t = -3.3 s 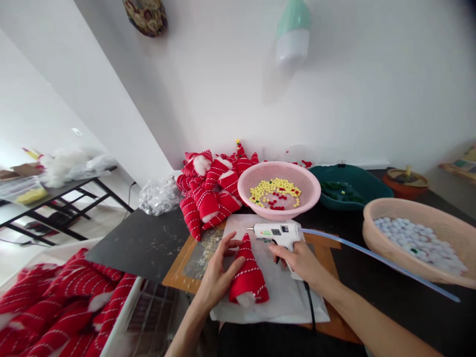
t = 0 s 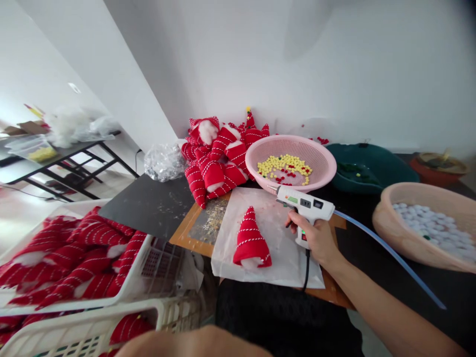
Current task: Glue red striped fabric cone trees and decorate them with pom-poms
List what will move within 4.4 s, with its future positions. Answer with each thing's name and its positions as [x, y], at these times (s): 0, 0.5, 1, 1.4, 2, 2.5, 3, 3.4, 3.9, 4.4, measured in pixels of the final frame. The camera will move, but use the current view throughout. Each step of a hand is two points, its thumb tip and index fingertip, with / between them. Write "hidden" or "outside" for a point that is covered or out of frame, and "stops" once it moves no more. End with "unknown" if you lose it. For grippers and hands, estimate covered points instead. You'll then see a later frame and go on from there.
white hot glue gun: [306, 207] [307, 207] [310, 207] [306, 209] [305, 210] [304, 232] [299, 239] stops
right hand: [290, 211]/[290, 225] [290, 211]/[290, 223] [294, 210]/[292, 221] [291, 213]/[290, 224] [294, 223]/[293, 232] [297, 247]/[295, 248] [291, 256]/[288, 254] [291, 258]/[281, 250] [292, 258]/[280, 248] [296, 258]/[286, 253]

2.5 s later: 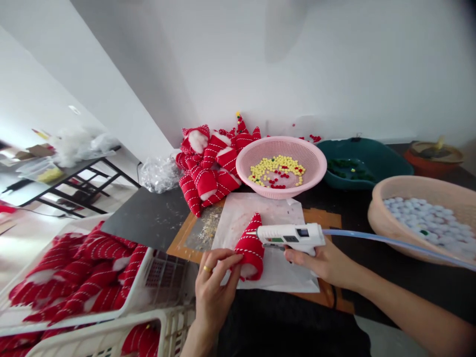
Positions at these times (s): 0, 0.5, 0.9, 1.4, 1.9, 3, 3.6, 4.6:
white hot glue gun: [292, 237] [288, 245] [287, 245] [287, 245] [290, 245] [290, 233] stops
left hand: [236, 262]/[243, 258] [234, 263]/[245, 257] [235, 264]/[246, 257] [234, 264]/[245, 259] [231, 262]/[242, 257] [237, 265]/[248, 261] [236, 265]/[247, 260] [223, 261]/[227, 256]
right hand: [284, 254]/[284, 254] [280, 263]/[278, 261] [280, 265]/[272, 256] [282, 265]/[271, 255] [286, 265]/[276, 259] [283, 248]/[282, 249] [285, 250]/[285, 251] [283, 247]/[285, 247]

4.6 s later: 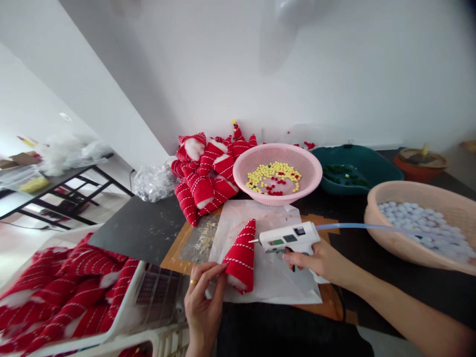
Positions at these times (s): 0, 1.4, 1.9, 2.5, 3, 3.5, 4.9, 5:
white hot glue gun: [291, 239] [289, 241] [289, 242] [296, 231] [297, 233] [291, 237] [311, 231] [314, 228]
left hand: [221, 273]/[225, 269] [220, 274]/[224, 268] [220, 273]/[223, 268] [227, 279]/[232, 274] [229, 280]/[234, 275] stops
right hand: [284, 256]/[286, 256] [284, 258]/[284, 259] [284, 261]/[286, 263] [285, 246]/[287, 252] [287, 247]/[288, 247] [284, 251]/[281, 251] [295, 242]/[296, 249] [296, 240]/[295, 244]

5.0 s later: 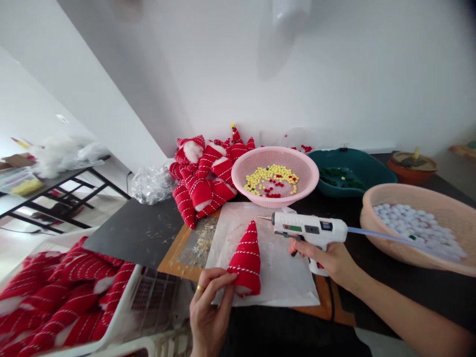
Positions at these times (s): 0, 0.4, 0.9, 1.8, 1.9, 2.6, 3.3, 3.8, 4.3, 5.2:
white hot glue gun: [312, 230] [333, 231] [290, 242] [293, 236] [293, 236] [291, 236] stops
left hand: [229, 284]/[235, 278] [232, 285]/[238, 280] [233, 286]/[240, 281] [235, 287]/[242, 283] [235, 287]/[241, 283] [236, 286]/[242, 282] stops
right hand: [294, 242]/[293, 246] [305, 239]/[303, 236] [283, 255]/[280, 249] [285, 248]/[280, 245] [284, 248]/[280, 246] [284, 249]/[276, 241] stops

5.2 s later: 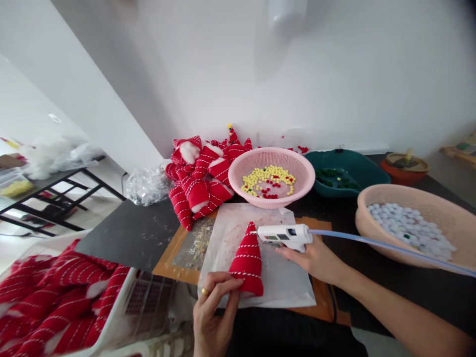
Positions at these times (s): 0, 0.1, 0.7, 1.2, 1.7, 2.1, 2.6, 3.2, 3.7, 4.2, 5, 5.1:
white hot glue gun: [286, 236] [286, 236] [286, 236] [286, 236] [288, 235] [290, 230] [288, 229] [288, 231] [289, 230] [290, 232] [301, 226] [302, 225]
left hand: [234, 288]/[241, 284] [235, 288]/[243, 284] [236, 289]/[244, 286] [236, 288]/[245, 286] [237, 289]/[245, 286] [238, 293]/[246, 291] [239, 296]/[248, 293] [238, 296]/[248, 293] [239, 296]/[247, 293] [237, 293]/[245, 290] [231, 270]/[236, 269] [230, 269]/[235, 268]
right hand: [279, 249]/[273, 243] [279, 249]/[274, 245] [279, 248]/[271, 239] [280, 249]/[272, 238] [280, 249]/[282, 252] [280, 241]/[283, 243] [279, 239]/[281, 241] [280, 240]/[277, 236] [281, 241]/[276, 232] [282, 245]/[280, 242] [307, 231]/[312, 227] [305, 231]/[314, 225]

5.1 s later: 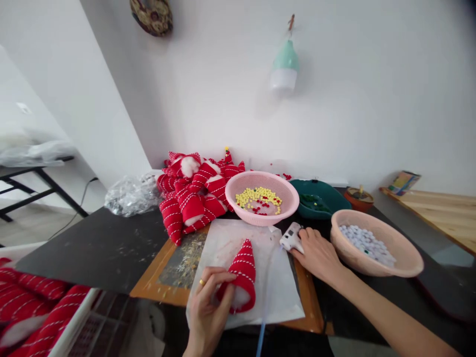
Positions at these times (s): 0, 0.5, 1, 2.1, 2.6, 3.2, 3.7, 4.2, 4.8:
small white pom-pom: hidden hidden hidden hidden hidden [327, 220] [243, 249] [243, 257] [242, 256]
right hand: [292, 247]/[299, 242] [275, 209]/[276, 213] [249, 204]/[250, 201] [248, 252]/[242, 253] [345, 221]/[346, 224] [328, 222]/[326, 220] [247, 249]/[246, 250] [245, 256]/[244, 257] [248, 242]/[241, 236]

